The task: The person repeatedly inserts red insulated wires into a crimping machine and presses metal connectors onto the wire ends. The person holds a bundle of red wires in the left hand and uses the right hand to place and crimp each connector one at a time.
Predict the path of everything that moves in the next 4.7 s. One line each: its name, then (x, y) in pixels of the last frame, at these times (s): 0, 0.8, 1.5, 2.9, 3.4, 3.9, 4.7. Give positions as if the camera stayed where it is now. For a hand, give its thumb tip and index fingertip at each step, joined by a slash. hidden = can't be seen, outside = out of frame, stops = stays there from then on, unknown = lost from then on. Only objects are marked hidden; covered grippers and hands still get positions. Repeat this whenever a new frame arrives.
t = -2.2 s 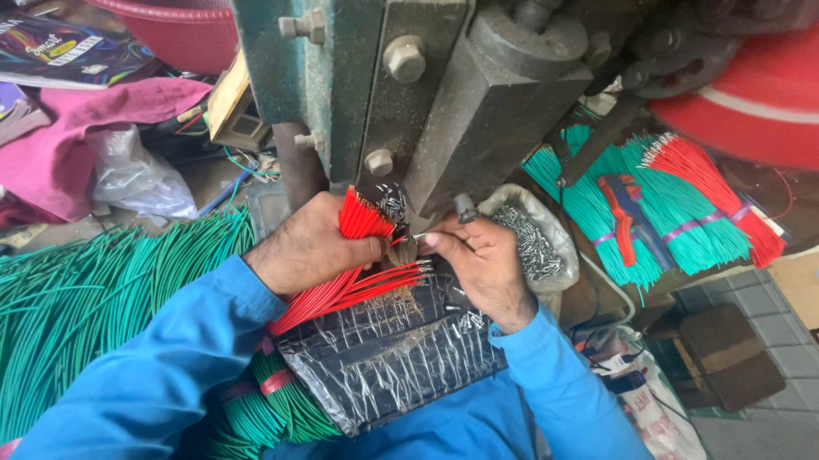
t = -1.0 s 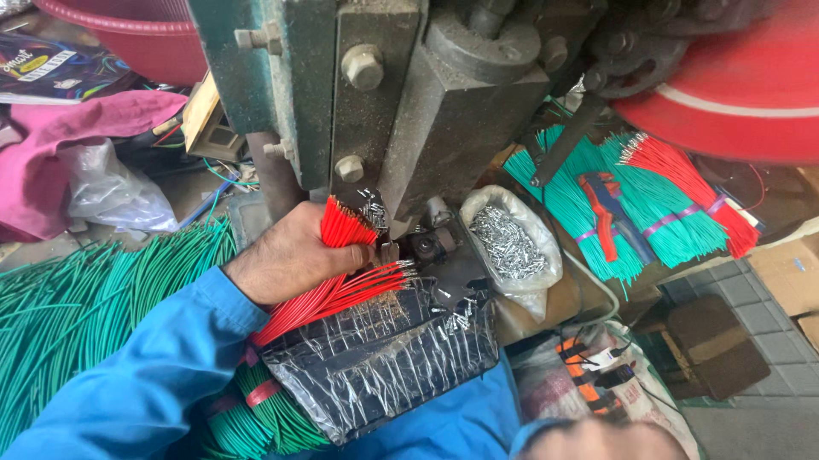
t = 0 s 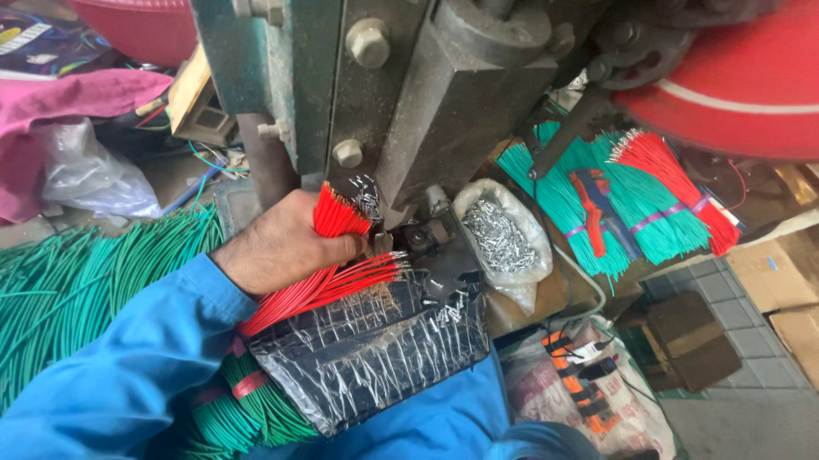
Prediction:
small metal connector: hidden (457, 276) (387, 233) hidden hidden hidden hidden
small metal connector: hidden hidden hidden (429, 243) (387, 233) (383, 233) hidden
right hand: outside (463, 282)/(464, 272) (403, 235)/(398, 229) (437, 240)/(428, 234) (401, 236)/(396, 233) (402, 245)/(397, 238) (412, 235)/(408, 223)

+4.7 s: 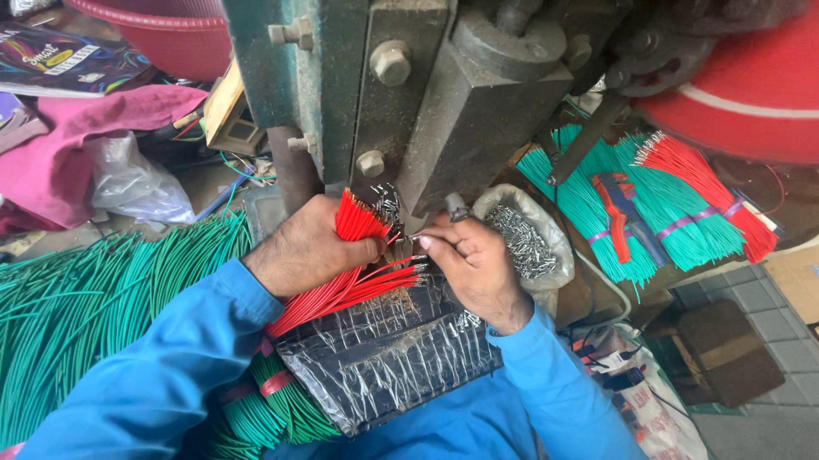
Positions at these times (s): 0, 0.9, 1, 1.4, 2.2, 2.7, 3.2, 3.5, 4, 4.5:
small metal connector: hidden hidden hidden (451, 250) (407, 240) hidden hidden hidden hidden hidden
small metal connector: hidden hidden hidden hidden hidden hidden (435, 237) (415, 236) (408, 238) (403, 238)
left hand: (378, 251)/(383, 244) (382, 252)/(386, 246) (382, 252)/(387, 247) (383, 255)/(387, 250) (377, 250)/(382, 246) (379, 255)/(387, 246) (390, 259)/(384, 256) (391, 265)/(390, 260) (381, 252)/(387, 249) (379, 250)/(383, 249)
right hand: (432, 240)/(428, 228) (460, 276)/(452, 267) (471, 286)/(462, 276) (460, 255)/(452, 247) (420, 246)/(417, 241) (462, 320)/(455, 309) (447, 247)/(438, 237) (426, 242)/(421, 236) (418, 244)/(414, 240) (421, 249)/(416, 242)

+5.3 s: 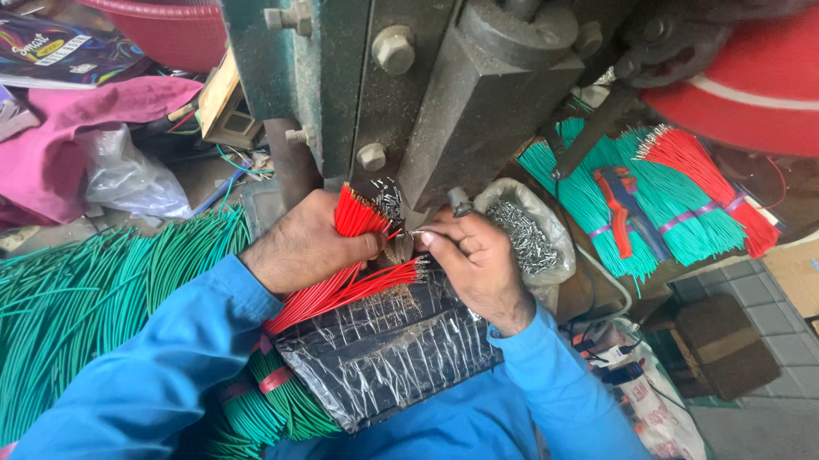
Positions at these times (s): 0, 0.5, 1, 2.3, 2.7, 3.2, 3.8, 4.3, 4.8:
small metal connector: hidden hidden (462, 299) (410, 246) hidden hidden hidden hidden hidden
small metal connector: hidden hidden hidden hidden (469, 291) (415, 232) (403, 234) hidden hidden
small metal connector: hidden hidden hidden hidden hidden hidden hidden (462, 301) (420, 238)
right hand: (433, 238)/(428, 227) (422, 237)/(419, 236) (469, 295)/(464, 284) (432, 255)/(423, 244) (468, 290)/(472, 284) (426, 235)/(420, 227) (418, 241)/(414, 234) (470, 307)/(477, 293) (439, 242)/(433, 232)

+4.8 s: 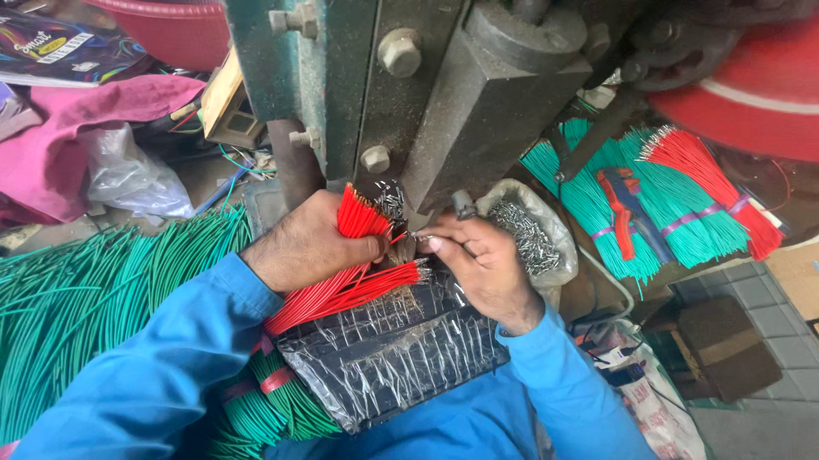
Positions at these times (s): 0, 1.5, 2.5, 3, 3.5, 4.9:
small metal connector: hidden hidden (459, 297) (437, 237) (407, 233) hidden
right hand: (441, 243)/(434, 233) (433, 236)/(428, 227) (463, 290)/(456, 275) (446, 244)/(437, 233) (419, 236)/(415, 234) (431, 236)/(428, 230)

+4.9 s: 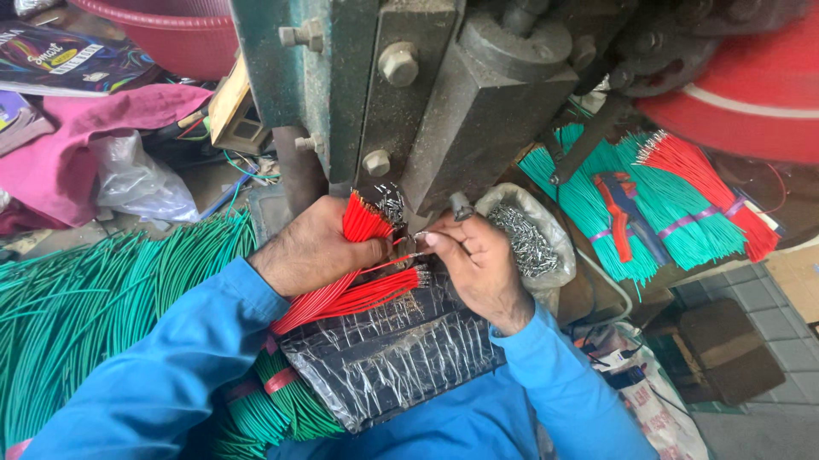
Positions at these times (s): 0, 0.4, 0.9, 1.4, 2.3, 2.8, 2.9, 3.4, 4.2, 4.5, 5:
small metal connector: (420, 235) (407, 237) (414, 260) hidden hidden hidden hidden hidden hidden hidden hidden
small metal connector: hidden hidden hidden hidden (464, 296) (425, 238) (418, 235) (409, 237) hidden hidden hidden
right hand: (431, 239)/(428, 233) (422, 240)/(420, 237) (442, 255)/(434, 246) (524, 241)/(520, 230) (466, 300)/(465, 287) (439, 243)/(433, 233) (434, 240)/(430, 234) (422, 241)/(422, 240) (471, 284)/(462, 270) (463, 280)/(464, 274) (459, 285)/(457, 274)

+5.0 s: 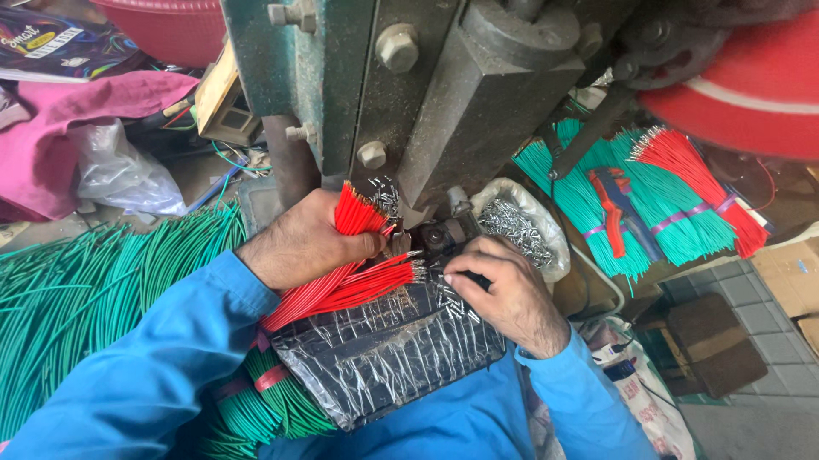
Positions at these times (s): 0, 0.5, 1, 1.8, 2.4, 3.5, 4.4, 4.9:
small metal connector: hidden (464, 262) (415, 230) hidden hidden hidden hidden hidden
small metal connector: hidden hidden hidden hidden (445, 236) (400, 234) hidden hidden
small metal connector: hidden hidden hidden hidden hidden hidden (426, 232) (406, 232)
right hand: (453, 280)/(452, 270) (470, 263)/(469, 255) (427, 234)/(423, 227) (448, 256)/(440, 244) (455, 240)/(449, 230) (424, 248)/(416, 238) (440, 238)/(432, 228) (419, 237)/(415, 232)

